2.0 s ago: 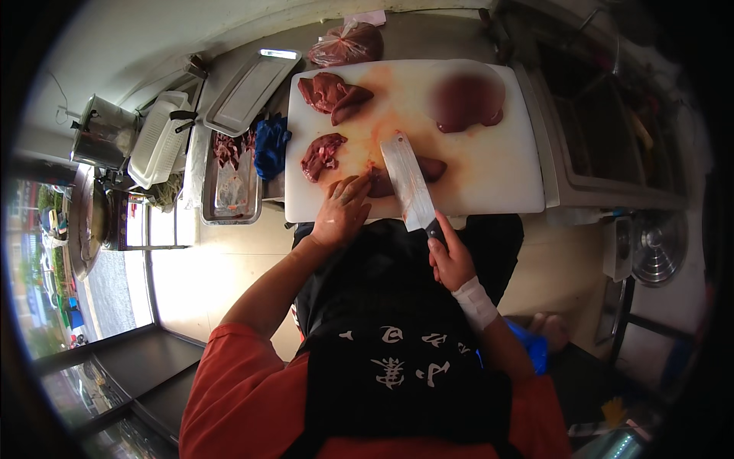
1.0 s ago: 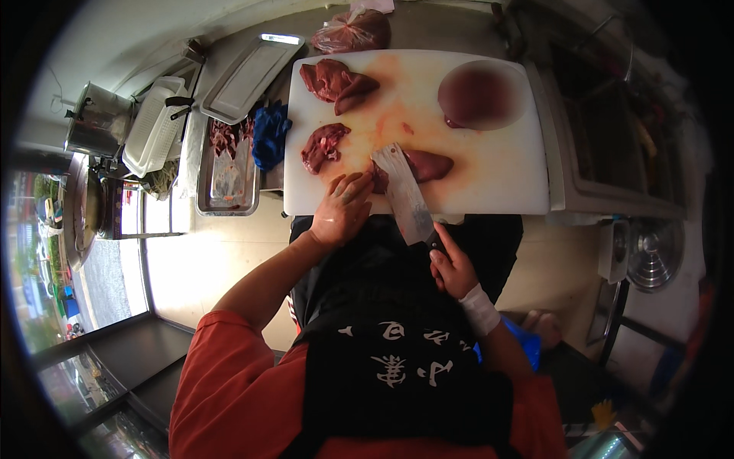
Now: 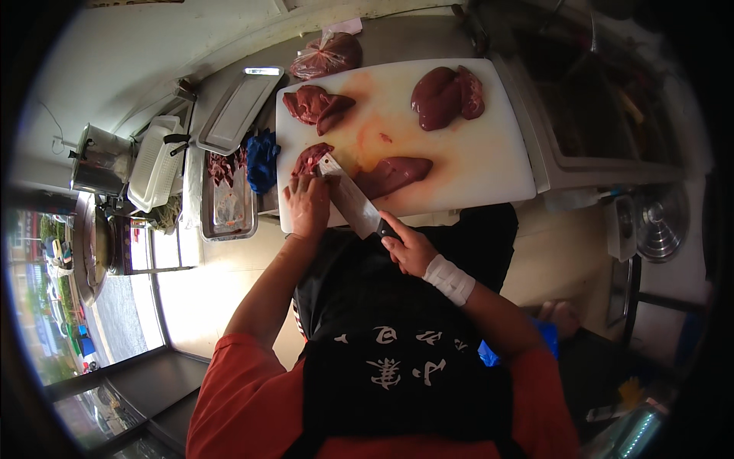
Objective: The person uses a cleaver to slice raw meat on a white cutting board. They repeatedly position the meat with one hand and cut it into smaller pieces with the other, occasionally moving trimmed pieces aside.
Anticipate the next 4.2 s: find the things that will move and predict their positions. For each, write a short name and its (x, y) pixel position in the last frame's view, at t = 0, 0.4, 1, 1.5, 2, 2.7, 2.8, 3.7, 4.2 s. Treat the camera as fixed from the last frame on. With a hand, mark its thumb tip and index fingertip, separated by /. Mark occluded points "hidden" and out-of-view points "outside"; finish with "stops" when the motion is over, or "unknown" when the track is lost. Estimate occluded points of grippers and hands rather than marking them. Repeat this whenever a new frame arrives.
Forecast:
steel cleaver with black handle: (353, 202) (460, 171) (480, 181) (487, 168) (352, 191) (446, 180) (442, 176) (434, 196) (427, 191)
long dark red piece of raw meat: (392, 176) (406, 169) (416, 154) (422, 169) stops
left hand: (330, 188)/(327, 182) (383, 174)/(386, 161) (422, 130)/(422, 130) (366, 175)/(365, 172) (327, 163)/(324, 157) (397, 188)/(404, 173) (392, 188)/(397, 175) (389, 201)/(392, 180) (384, 199)/(390, 179)
right hand: (387, 241)/(383, 212) (481, 220)/(482, 194) (493, 239)/(499, 212) (498, 233)/(505, 203) (383, 232)/(380, 204) (457, 235)/(465, 207) (454, 230)/(463, 202) (448, 248)/(455, 218) (443, 240)/(449, 213)

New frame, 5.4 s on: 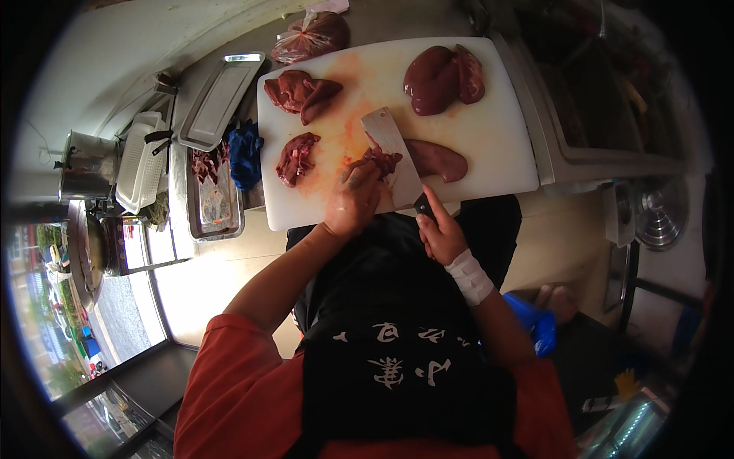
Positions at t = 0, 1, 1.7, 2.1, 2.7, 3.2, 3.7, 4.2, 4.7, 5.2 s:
steel cleaver with black handle: (398, 166) (358, 186) (419, 154) (422, 181) (412, 177) (405, 177) (391, 172) (367, 184) (400, 165) (452, 171)
left hand: (375, 191)/(377, 170) (356, 171)/(350, 162) (369, 183)/(368, 169) (374, 193)/(374, 174) (373, 193)/(373, 174) (369, 190)/(370, 173) (367, 189)/(370, 175) (361, 179)/(359, 166) (315, 155)/(312, 150) (395, 155)/(394, 137)
right hand: (421, 221)/(427, 189) (378, 227)/(382, 194) (434, 210)/(444, 178) (438, 237)/(447, 203) (431, 232)/(438, 199) (425, 231)/(430, 198) (414, 224)/(419, 192) (392, 235)/(396, 203) (429, 216)/(430, 185) (470, 232)/(476, 202)

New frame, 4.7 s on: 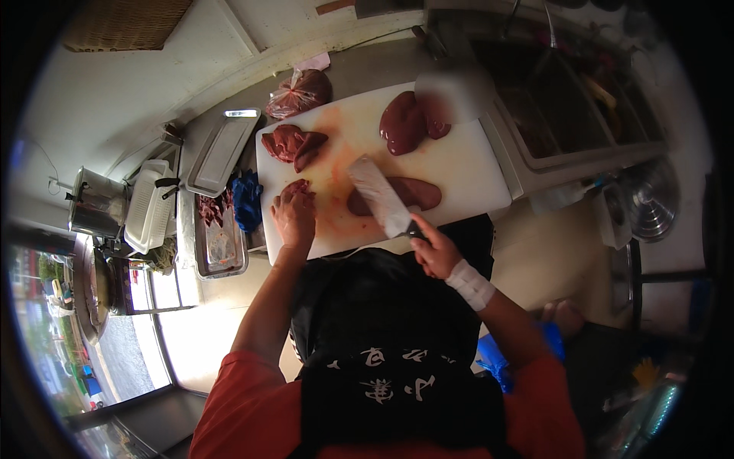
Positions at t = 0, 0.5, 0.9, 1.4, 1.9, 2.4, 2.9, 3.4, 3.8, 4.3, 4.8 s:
steel cleaver with black handle: (382, 201) (430, 201) (465, 190) (456, 190) (443, 192) (418, 179) (424, 200) (415, 208) (403, 188) (395, 192) (393, 201)
long dark red piece of raw meat: (397, 195) (395, 194) (308, 141) (288, 141) stops
oval dark red piece of raw meat: (404, 124) (404, 124) (404, 124) (406, 115) (374, 184) (381, 189) (383, 197) (373, 193) stops
left hand: (309, 199)/(306, 195) (378, 193)/(376, 177) (308, 125)/(300, 115) (407, 129)/(403, 115) (369, 186)/(388, 185) (388, 210)/(402, 215) (373, 168)/(374, 156) (373, 217)/(375, 193) (376, 224)/(377, 197) stops
right hand: (412, 243)/(411, 216) (452, 254)/(455, 226) (470, 246)/(475, 222) (465, 245)/(471, 221) (458, 248)/(463, 221) (454, 234)/(453, 201) (448, 253)/(450, 223) (444, 254)/(444, 225) (431, 238)/(432, 210) (424, 241)/(424, 214) (420, 244)/(419, 221)

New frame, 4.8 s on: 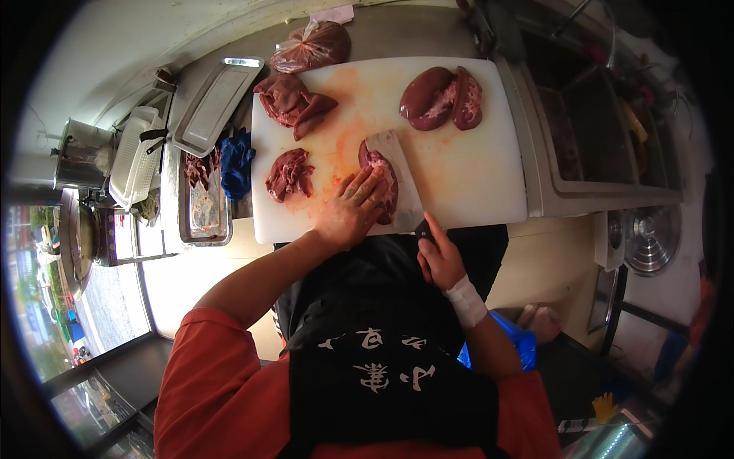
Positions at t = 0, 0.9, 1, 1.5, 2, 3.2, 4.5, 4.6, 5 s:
steel cleaver with black handle: (400, 188) (386, 203) (392, 226) (395, 253) (409, 197) (389, 173) (391, 197) (422, 194) (442, 202)
thin strip of meat trimming: hidden (368, 178) (369, 182) (313, 169) (280, 152) stops
left hand: (378, 211)/(385, 181) (380, 211)/(379, 176) (382, 213)/(379, 178) (313, 174)/(311, 164) (367, 184)/(369, 154) (368, 190)/(371, 160) (303, 175)/(301, 171) (305, 167)/(305, 162) (379, 170)/(383, 152)
right hand: (423, 243)/(425, 215) (409, 250)/(411, 220) (414, 266)/(415, 234) (434, 303)/(433, 270) (422, 257)/(433, 225) (405, 234)/(415, 204) (410, 257)/(417, 223) (431, 255)/(441, 222) (444, 265)/(455, 234)

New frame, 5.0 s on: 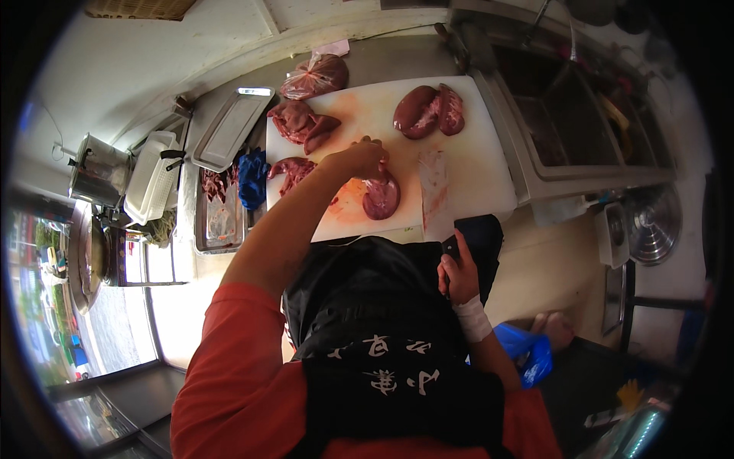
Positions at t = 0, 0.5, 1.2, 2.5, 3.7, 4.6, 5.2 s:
steel cleaver with black handle: (437, 200) (467, 194) (421, 204) (397, 194) (405, 195) (422, 191) (400, 189)
oval dark red piece of raw meat: (382, 188) (414, 179) (409, 188) stops
left hand: (380, 180)/(382, 164) (416, 173)/(405, 171) (381, 220)/(384, 196) (377, 224)/(380, 202) (314, 185)/(314, 181) (398, 219)/(404, 194) (390, 213)/(394, 195)
right hand: (445, 256)/(453, 229) (470, 251)/(481, 224) (439, 257)/(444, 228) (420, 244)/(424, 216) (422, 250)/(427, 219) (440, 243)/(446, 216) (416, 241)/(422, 213)

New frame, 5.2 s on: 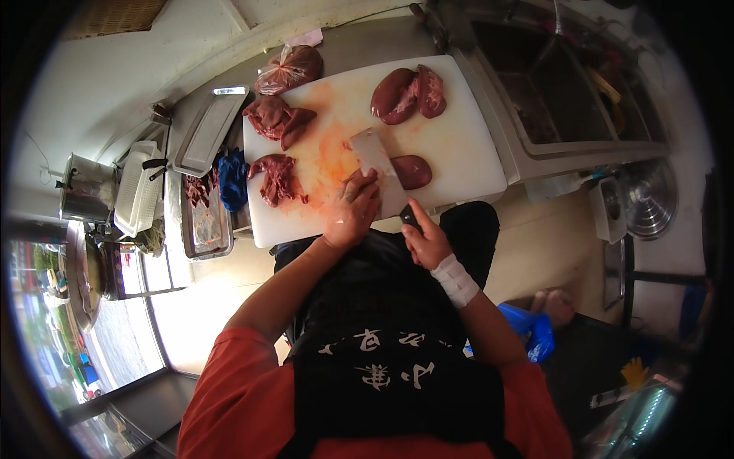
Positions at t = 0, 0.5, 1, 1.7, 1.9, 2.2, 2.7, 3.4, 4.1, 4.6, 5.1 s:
steel cleaver with black handle: (383, 178) (346, 189) (454, 184) (458, 181) (464, 176) (404, 191) (388, 179) (383, 199) (343, 205) (440, 184) (449, 181)
oval dark red piece of raw meat: (393, 176) (393, 176) (400, 176) (411, 147) (379, 162) (376, 163) (376, 163) (376, 163) (376, 163) (377, 161) (311, 100)
left hand: (374, 203)/(376, 184) (306, 188)/(306, 186) (412, 178)/(413, 158) (385, 152)/(380, 141) (355, 184)/(350, 180) (354, 196)/(352, 177) (358, 210)/(355, 185) (359, 210)/(356, 183) (334, 194)/(329, 180) (352, 178)/(346, 166) (302, 111)/(301, 98)
right hand: (403, 230)/(408, 200) (374, 234)/(375, 205) (459, 238)/(467, 214) (460, 237)/(472, 211) (463, 237)/(477, 209) (429, 249)/(432, 217) (409, 233)/(415, 202) (406, 248)/(409, 218) (368, 247)/(369, 215) (448, 241)/(456, 213) (454, 237)/(460, 212)

